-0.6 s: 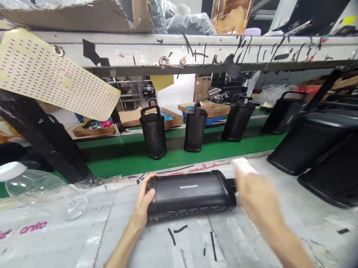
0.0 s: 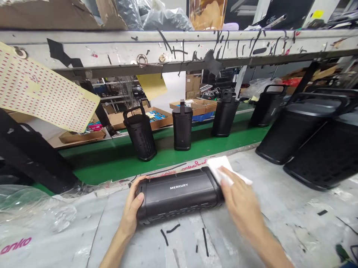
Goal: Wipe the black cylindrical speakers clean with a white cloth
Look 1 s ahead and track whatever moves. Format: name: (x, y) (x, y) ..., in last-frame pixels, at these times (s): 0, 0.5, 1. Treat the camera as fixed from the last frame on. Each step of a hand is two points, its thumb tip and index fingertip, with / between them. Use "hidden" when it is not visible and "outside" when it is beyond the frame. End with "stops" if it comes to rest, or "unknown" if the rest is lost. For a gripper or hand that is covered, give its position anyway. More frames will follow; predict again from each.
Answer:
black cylindrical speaker with handle: (179, 195) (181, 197) (185, 200)
white cloth: (225, 170) (237, 195) (227, 173)
left hand: (141, 191)/(145, 178) (141, 195)/(144, 181) (154, 213)/(145, 184)
right hand: (225, 178)/(219, 178) (232, 170)/(230, 183) (231, 159)/(232, 174)

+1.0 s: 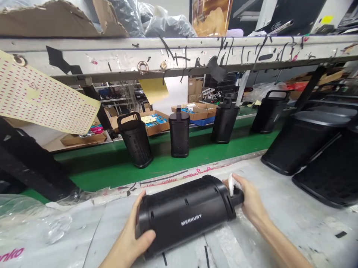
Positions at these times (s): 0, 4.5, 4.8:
black cylindrical speaker with handle: (186, 214) (191, 231) (188, 229)
white cloth: (232, 185) (244, 199) (228, 205)
left hand: (151, 228)/(144, 193) outside/(138, 212) outside/(135, 211)
right hand: (235, 169)/(236, 186) (240, 208)/(227, 187) (224, 208)/(221, 187)

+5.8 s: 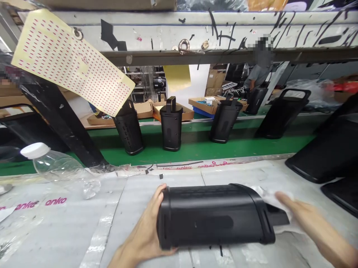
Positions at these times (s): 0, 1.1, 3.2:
black cylindrical speaker with handle: (214, 217) (196, 200) (208, 209)
white cloth: (275, 204) (230, 178) (271, 181)
left hand: (178, 245)/(162, 193) (172, 229)/(148, 179) (176, 238)/(157, 185)
right hand: (271, 186)/(277, 203) (227, 198)/(224, 175) (244, 194)/(236, 177)

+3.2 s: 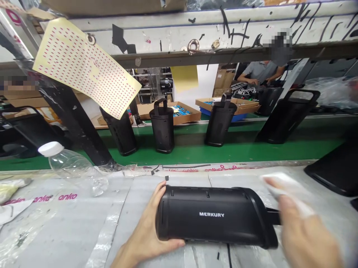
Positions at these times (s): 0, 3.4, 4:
black cylindrical speaker with handle: (215, 216) (212, 199) (219, 195)
white cloth: (288, 191) (272, 178) (268, 173)
left hand: (180, 244)/(162, 187) (171, 230)/(155, 172) (238, 238)/(202, 171)
right hand: (256, 203)/(247, 184) (286, 168)/(273, 184) (325, 157)/(277, 179)

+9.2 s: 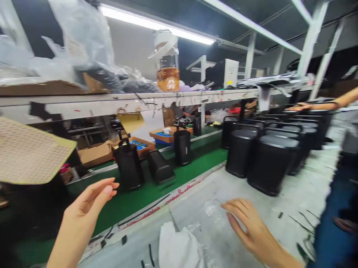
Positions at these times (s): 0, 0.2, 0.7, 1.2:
left hand: (112, 187)/(112, 181) (199, 215)/(196, 206) outside/(344, 258) (300, 245)/(299, 223)
right hand: (229, 215)/(221, 208) outside outside unknown

